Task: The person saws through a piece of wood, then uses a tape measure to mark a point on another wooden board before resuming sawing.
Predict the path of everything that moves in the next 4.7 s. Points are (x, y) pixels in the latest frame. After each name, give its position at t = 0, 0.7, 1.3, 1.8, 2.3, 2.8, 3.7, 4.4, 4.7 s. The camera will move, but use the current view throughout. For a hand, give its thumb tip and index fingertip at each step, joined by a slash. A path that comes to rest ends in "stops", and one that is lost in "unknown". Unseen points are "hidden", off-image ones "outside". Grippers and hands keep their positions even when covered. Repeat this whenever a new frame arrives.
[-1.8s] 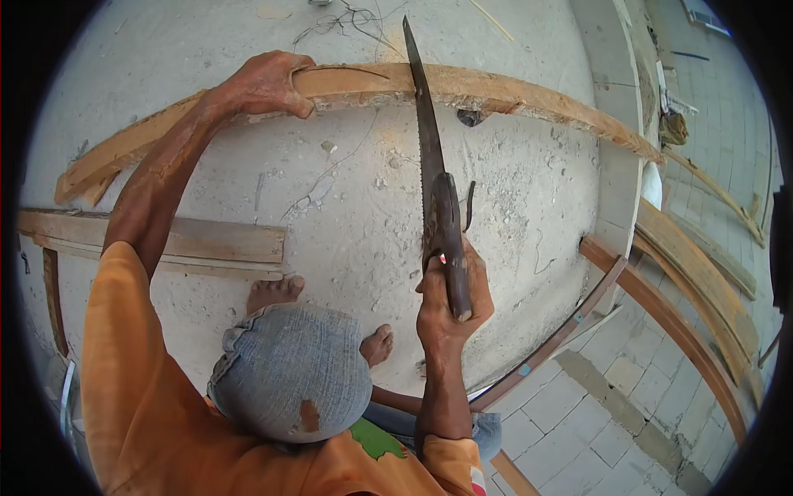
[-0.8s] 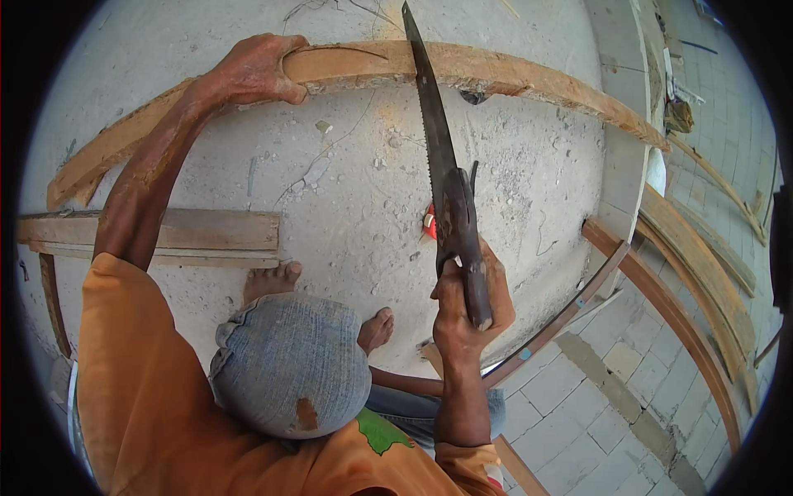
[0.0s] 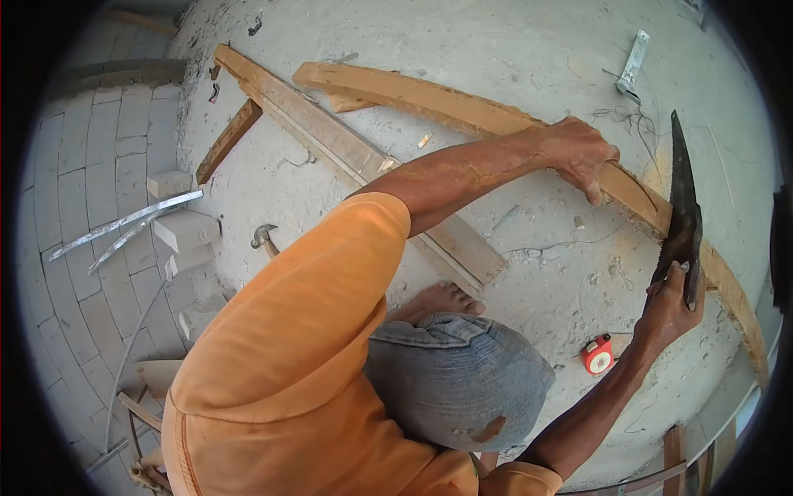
hand saw with dark handle: (683, 213) (682, 202) (679, 191) (682, 198) (680, 188) (637, 302) (637, 314) (667, 241) (689, 200)
long wooden beam with nailed block: (564, 149) (566, 147) (566, 142) (554, 141) (564, 133) (600, 161) (609, 164) (624, 181) (637, 190)
left hand: (588, 197)/(605, 158) (607, 186)/(622, 166) (601, 183)/(612, 161) (613, 197)/(625, 172) (608, 177)/(617, 153) (602, 185)/(613, 164) (613, 173)/(626, 154) (610, 177)/(618, 165) (616, 181)/(626, 166)
right hand: (679, 259)/(680, 257) (670, 243)/(673, 240) (667, 241)/(671, 235) (669, 241)/(673, 237) (671, 228)/(674, 227) (604, 355)/(628, 343) (616, 363)/(636, 349) (635, 312)/(655, 296) (660, 267)/(674, 254)

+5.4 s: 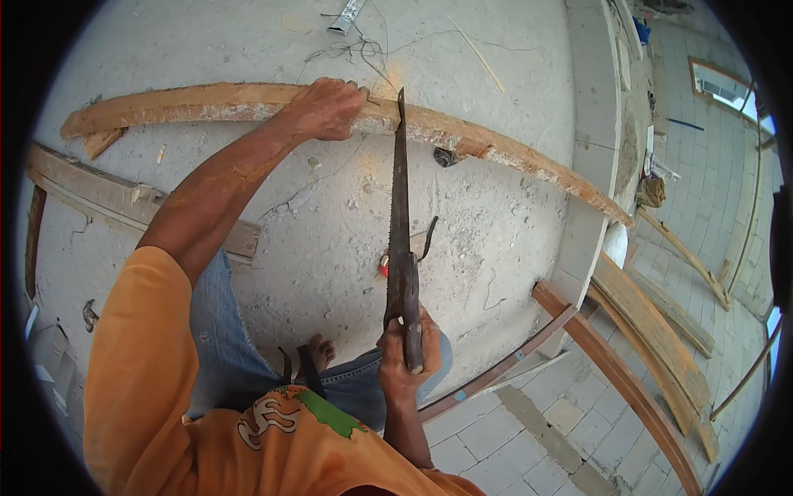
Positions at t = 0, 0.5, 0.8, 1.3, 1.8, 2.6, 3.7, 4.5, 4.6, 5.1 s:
hand saw with dark handle: (400, 236) (411, 183) (392, 220) (399, 242) (404, 205) (391, 250) (424, 106) (413, 146) (420, 111) (415, 115)
long wooden beam with nailed block: (365, 112) (370, 109) (361, 110) (367, 115) (371, 105) (366, 109) (380, 101) (375, 110) stops
left hand: (336, 111)/(348, 90) (339, 111)/(353, 89) (336, 113)/(350, 89) (332, 109)/(347, 86) (336, 111)/(349, 86) (335, 105)/(350, 83) (346, 115)/(364, 92) (344, 107)/(361, 86) (347, 107)/(367, 83) (342, 114)/(359, 88)
right hand: (401, 285)/(413, 262) (405, 256)/(416, 234) (397, 275)/(411, 254) (395, 295)/(411, 274) (396, 276)/(412, 252) (391, 294)/(407, 271) (413, 159)/(421, 153) (408, 213)/(416, 199) (410, 160)/(419, 149) (402, 178)/(413, 171)

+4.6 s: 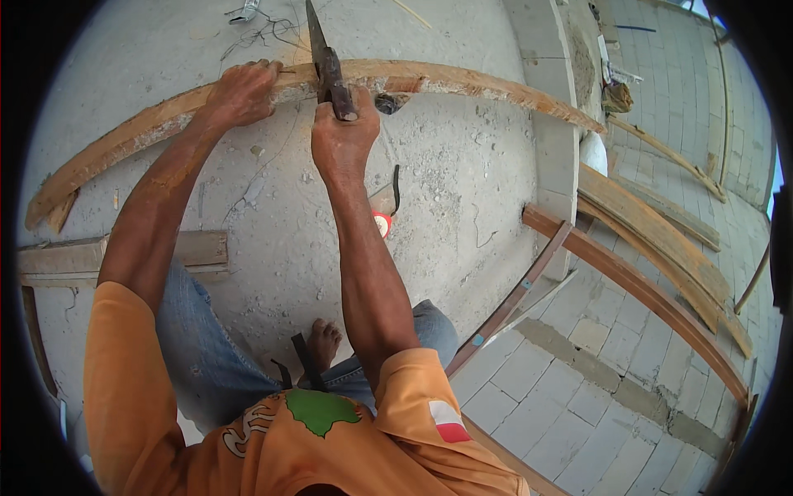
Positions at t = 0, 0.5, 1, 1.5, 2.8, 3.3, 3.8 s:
hand saw with dark handle: (326, 64) (321, 70) (323, 127) (329, 196) (386, 55) (315, 61) (312, 40)
long wooden beam with nailed block: (291, 83) (287, 84) (279, 87) (272, 87) (262, 74) stops
left hand: (261, 90)/(274, 61) (258, 98)/(268, 69) (255, 107)/(259, 82) (243, 106)/(252, 75) (262, 87)/(261, 36) (249, 90)/(255, 55) (253, 88)/(257, 56)
right hand: (331, 115)/(337, 101) (328, 135)/(337, 124) (334, 185)/(338, 167) (341, 246)/(348, 224) (373, 124)/(392, 102) (326, 112)/(335, 92) (316, 89)/(322, 73)

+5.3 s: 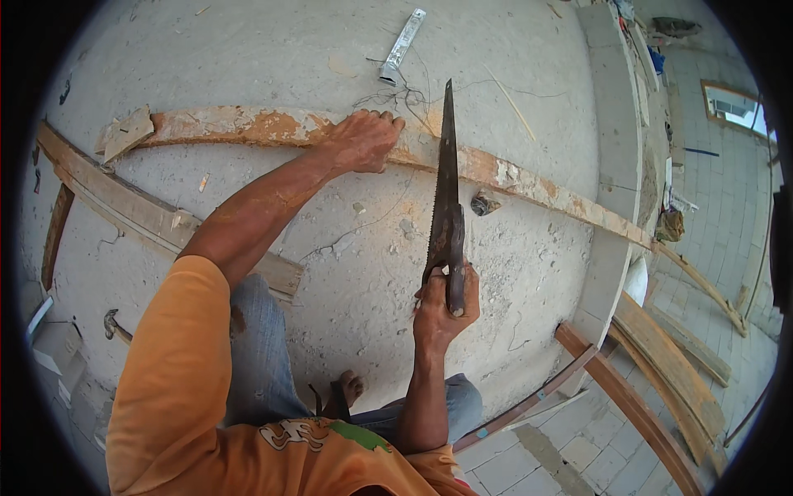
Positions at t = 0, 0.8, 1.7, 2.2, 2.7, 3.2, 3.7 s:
hand saw with dark handle: (446, 205) (450, 213) (469, 161) (470, 158) (453, 186) (448, 222) (459, 161)
right hand: (446, 263)/(456, 250) (443, 260)/(455, 244) (466, 213)/(474, 204) (460, 216)/(468, 207) (450, 244)/(461, 229) (441, 274)/(453, 257) (453, 230)/(462, 216)

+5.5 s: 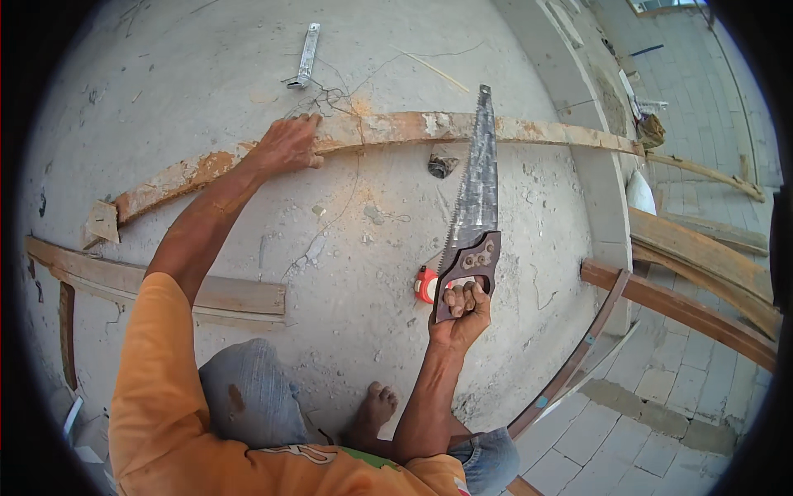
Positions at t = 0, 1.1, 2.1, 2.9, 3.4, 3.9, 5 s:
hand saw with dark handle: (477, 211) (500, 311) (471, 326) stops
long wooden beam with nailed block: (341, 133) (274, 155) (253, 190) (280, 231) (114, 250) hidden (213, 146)
left hand: (310, 157)/(310, 115) (256, 182)/(257, 137) (135, 260)/(134, 258) (88, 303)/(91, 284) unknown
right hand: (476, 278)/(477, 287) (402, 368)/(409, 365) (267, 182)/(284, 177) (220, 131)/(253, 107) (232, 217)/(247, 189) (344, 228)/(358, 210) (262, 305)/(268, 269)

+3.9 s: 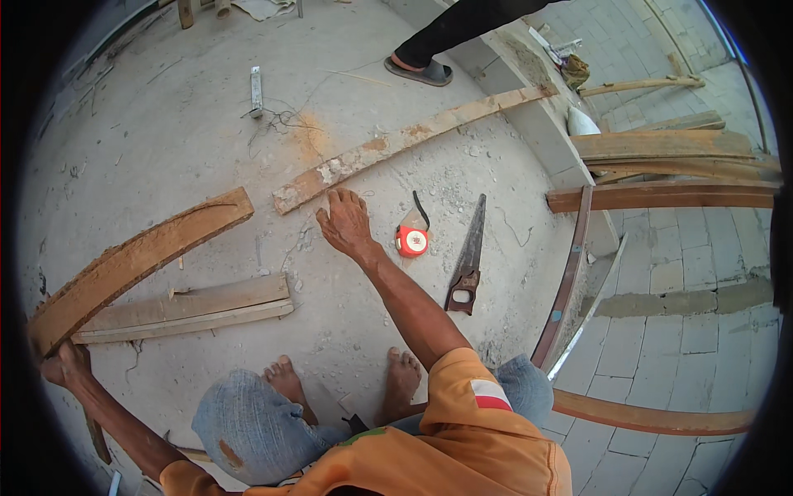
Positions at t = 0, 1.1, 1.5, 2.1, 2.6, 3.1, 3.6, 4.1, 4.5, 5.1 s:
long wooden beam with nailed block: hidden (191, 194) (190, 194) (181, 174) stops
red tape measure: (411, 241) (411, 241) (411, 241) (411, 241) (407, 240) (406, 243) (265, 300) (312, 294) (354, 328) (275, 295)
right hand: (321, 209)/(328, 193) (269, 301)/(267, 268) (281, 316)/(260, 273) (313, 318)/(286, 276) (403, 254)/(409, 217) (396, 240)/(394, 223) (266, 322)/(254, 270) (348, 287)/(328, 263) (429, 287)/(413, 268) (260, 294)/(267, 295)

